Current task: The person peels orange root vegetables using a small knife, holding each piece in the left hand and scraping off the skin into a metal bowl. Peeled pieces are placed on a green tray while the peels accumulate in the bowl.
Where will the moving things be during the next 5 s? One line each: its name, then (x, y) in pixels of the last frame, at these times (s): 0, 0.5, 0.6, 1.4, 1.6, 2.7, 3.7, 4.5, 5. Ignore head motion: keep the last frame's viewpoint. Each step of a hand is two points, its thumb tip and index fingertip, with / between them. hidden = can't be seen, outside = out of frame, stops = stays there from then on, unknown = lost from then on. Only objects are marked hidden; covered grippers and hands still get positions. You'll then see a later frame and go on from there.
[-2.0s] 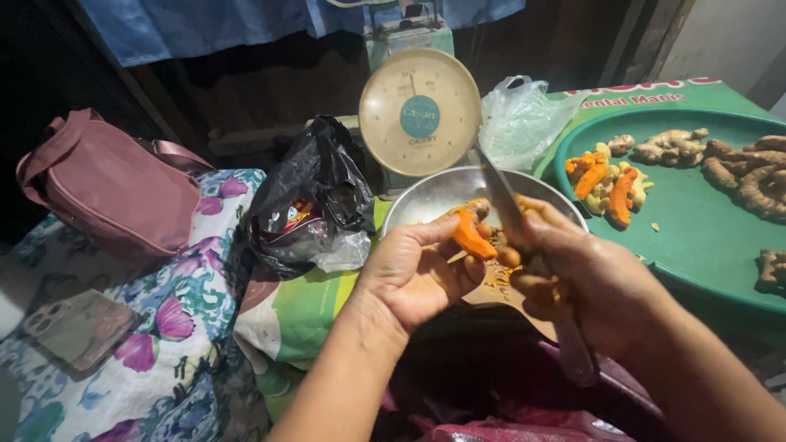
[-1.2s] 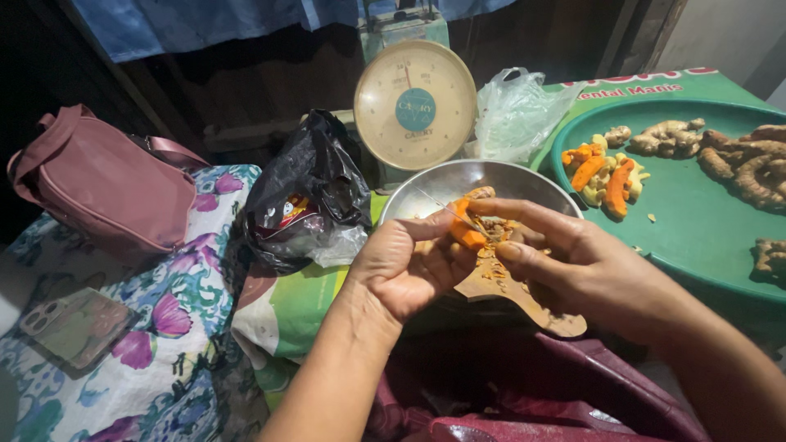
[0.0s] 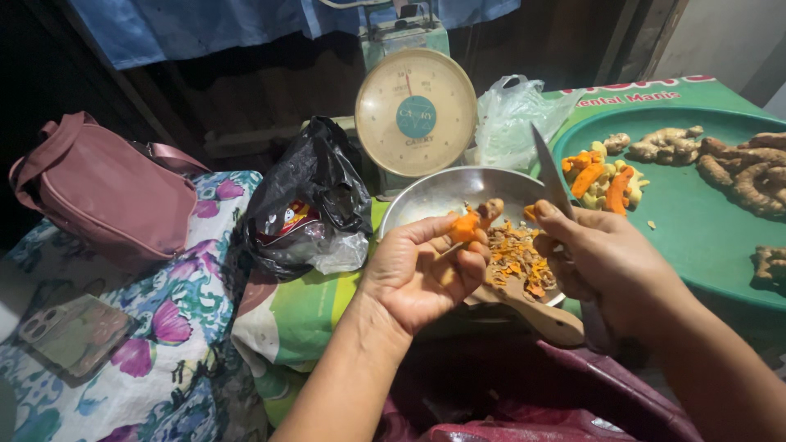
orange turmeric root: (470, 223) (474, 205) (463, 206) (459, 212) (460, 213) (463, 214) (464, 217) (455, 206) (472, 210)
small knife: (567, 227) (544, 247) (537, 246) (487, 232) (503, 243) (485, 238) (499, 235) (488, 240) (487, 230)
left hand: (453, 218)/(476, 229) (471, 207)/(483, 216) (464, 214)/(470, 214) (453, 218)/(462, 219) (462, 224)/(473, 223) (452, 217)/(462, 222) (453, 216)/(466, 220) (443, 213)/(454, 214) (457, 223)/(468, 213)
right hand: (536, 206)/(533, 238) (515, 221)/(511, 242) (507, 230)/(496, 252) (492, 244)/(471, 223) (511, 233)/(494, 232) (492, 252)/(473, 224) (515, 245)/(486, 229) (499, 257)/(487, 223) (494, 244)/(488, 225)

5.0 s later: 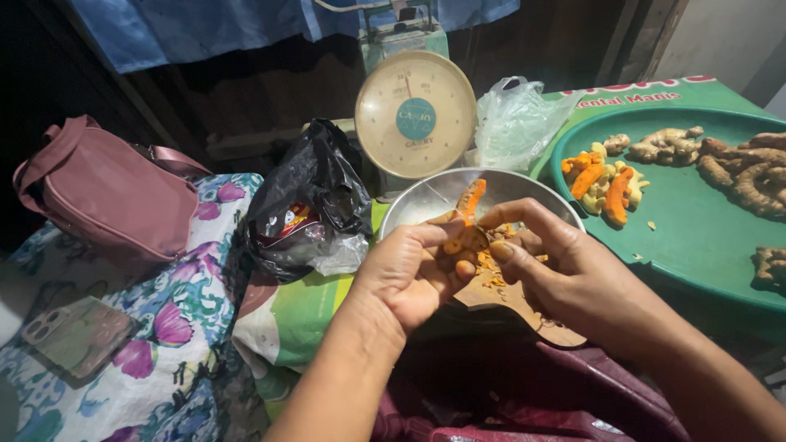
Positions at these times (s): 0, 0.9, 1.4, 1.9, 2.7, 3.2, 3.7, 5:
orange turmeric root: (468, 214) (457, 217) (456, 226) (485, 215) (458, 214) (435, 205) (447, 209) (457, 223)
small knife: (483, 233) (537, 253) (544, 250) (561, 241) (530, 216) (472, 246) (475, 237) (490, 256)
left hand: (453, 226)/(464, 216) (446, 225)/(453, 216) (461, 236)/(457, 225) (416, 191)/(460, 216) (447, 215)/(448, 192) (427, 209)/(418, 170) (438, 215)/(432, 181) (448, 227)/(449, 196)
right hand: (490, 246)/(484, 228) (538, 227)/(521, 247) (511, 232)/(507, 254) (530, 226)/(530, 231) (553, 229)/(529, 201) (496, 274)/(469, 241) (491, 265)/(474, 239) (509, 272)/(486, 243)

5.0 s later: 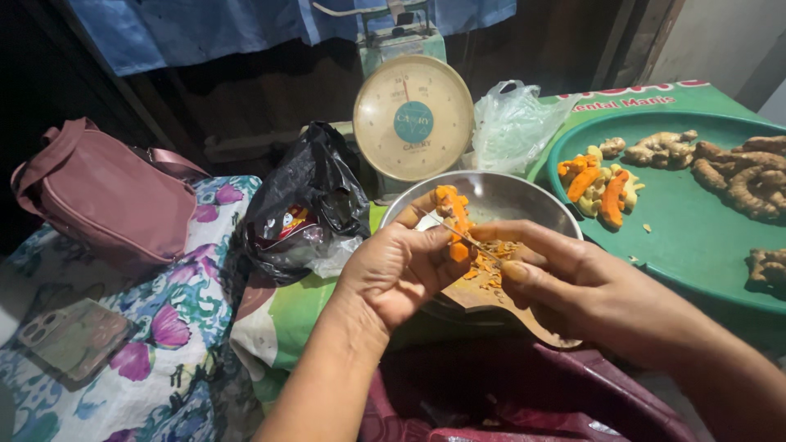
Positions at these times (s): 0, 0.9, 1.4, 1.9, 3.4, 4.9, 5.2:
orange turmeric root: (456, 221) (459, 225) (464, 229) (481, 248) (457, 256) (448, 221) (459, 225)
small knife: (489, 254) (485, 238) (493, 240) (493, 227) (479, 231) (472, 229) (474, 215)
left hand: (446, 225)/(448, 194) (444, 232)/(455, 203) (451, 229)/(460, 212) (466, 239)/(474, 223) (452, 217)/(461, 208) (464, 228)/(460, 215) (479, 231)/(476, 223)
right hand: (507, 270)/(485, 241) (510, 262)/(482, 232) (493, 251)/(486, 227) (498, 236)/(491, 222) (482, 233)/(472, 226) (472, 242)/(472, 211) (475, 229)/(480, 220)

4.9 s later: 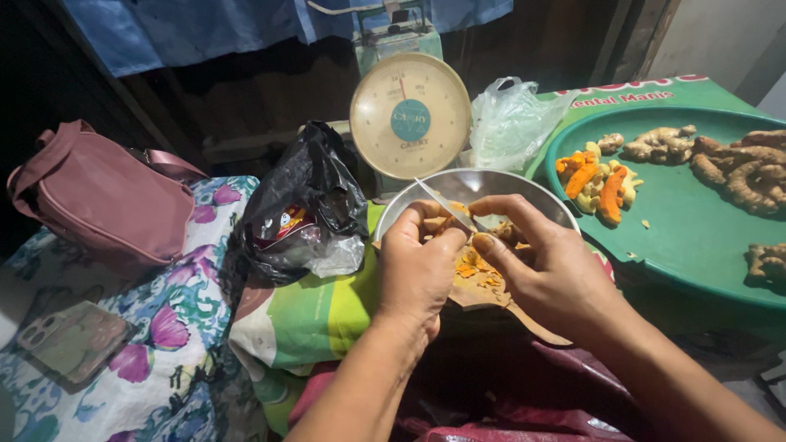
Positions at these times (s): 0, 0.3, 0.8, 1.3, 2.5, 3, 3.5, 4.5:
orange turmeric root: (450, 221) (460, 225) (469, 232) (446, 212) (441, 206) (457, 215) (471, 233) (461, 208)
small knife: (473, 228) (475, 215) (527, 253) (528, 252) (475, 244) (476, 239) (480, 242) (549, 238)
left hand: (465, 227)/(461, 215) (480, 230)/(477, 223) (469, 240)/(473, 220) (436, 221)/(443, 209) (431, 215)/(448, 203) (442, 223)/(457, 221) (448, 227)/(465, 230) (438, 228)/(435, 217)
right hand: (473, 241)/(473, 211) (476, 229)/(481, 220) (513, 221)/(500, 244) (519, 212)/(489, 256) (491, 262)/(473, 231) (487, 254)/(470, 232) (510, 267)/(480, 232) (563, 200)/(529, 195)

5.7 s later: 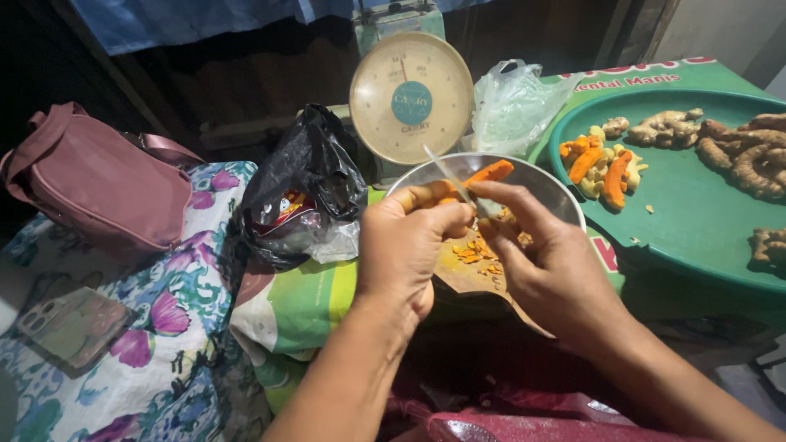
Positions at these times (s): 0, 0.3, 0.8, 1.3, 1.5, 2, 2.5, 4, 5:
orange turmeric root: (476, 182) (474, 176) (471, 181) (495, 178) (490, 165) (487, 168) (462, 169) (451, 180) (432, 178)
small knife: (480, 211) (531, 212) (530, 221) (507, 221) (512, 201) (504, 228) (516, 205) (561, 212) (486, 197)
left hand: (466, 212)/(459, 190) (456, 199)/(446, 184) (452, 201)/(444, 186) (460, 204)/(457, 188) (460, 191)/(465, 184) (457, 190)/(461, 189) (449, 191)/(461, 178) (454, 179)/(453, 169) (449, 182)/(439, 169)
right hand: (479, 229)/(470, 178) (549, 197)/(517, 183) (536, 189)/(509, 189) (522, 216)/(497, 212) (522, 201)/(496, 183) (512, 210)/(489, 213) (522, 197)/(497, 180) (561, 185)/(546, 164) (494, 227)/(476, 171)

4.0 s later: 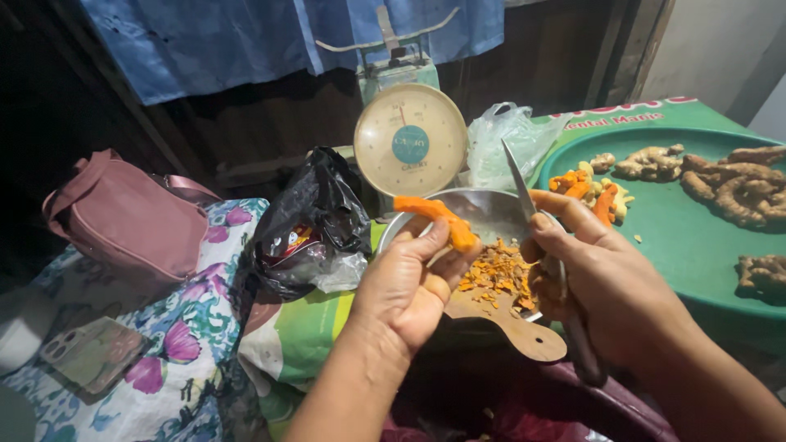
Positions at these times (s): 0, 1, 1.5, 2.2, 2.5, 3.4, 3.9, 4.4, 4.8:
orange turmeric root: (440, 217) (423, 216) (448, 217) (452, 249) (451, 239) (455, 246) (457, 234) (462, 240) (458, 227)
small knife: (543, 246) (472, 233) (473, 239) (467, 238) (477, 246) (476, 245) (521, 237) (526, 226) (471, 251)
left hand: (442, 217)/(443, 208) (439, 219)/(430, 207) (442, 213)/(451, 204) (443, 223)/(451, 210) (440, 218)/(452, 213) (448, 227)/(453, 226) (442, 220)/(462, 225) (443, 225)/(463, 222) (446, 231)/(451, 217)
right hand: (540, 222)/(527, 202) (480, 261)/(463, 210) (482, 255)/(470, 228) (478, 259)/(466, 232) (483, 261)/(468, 224) (479, 263)/(470, 220) (521, 228)/(505, 209) (521, 215)/(499, 209) (486, 274)/(474, 226)

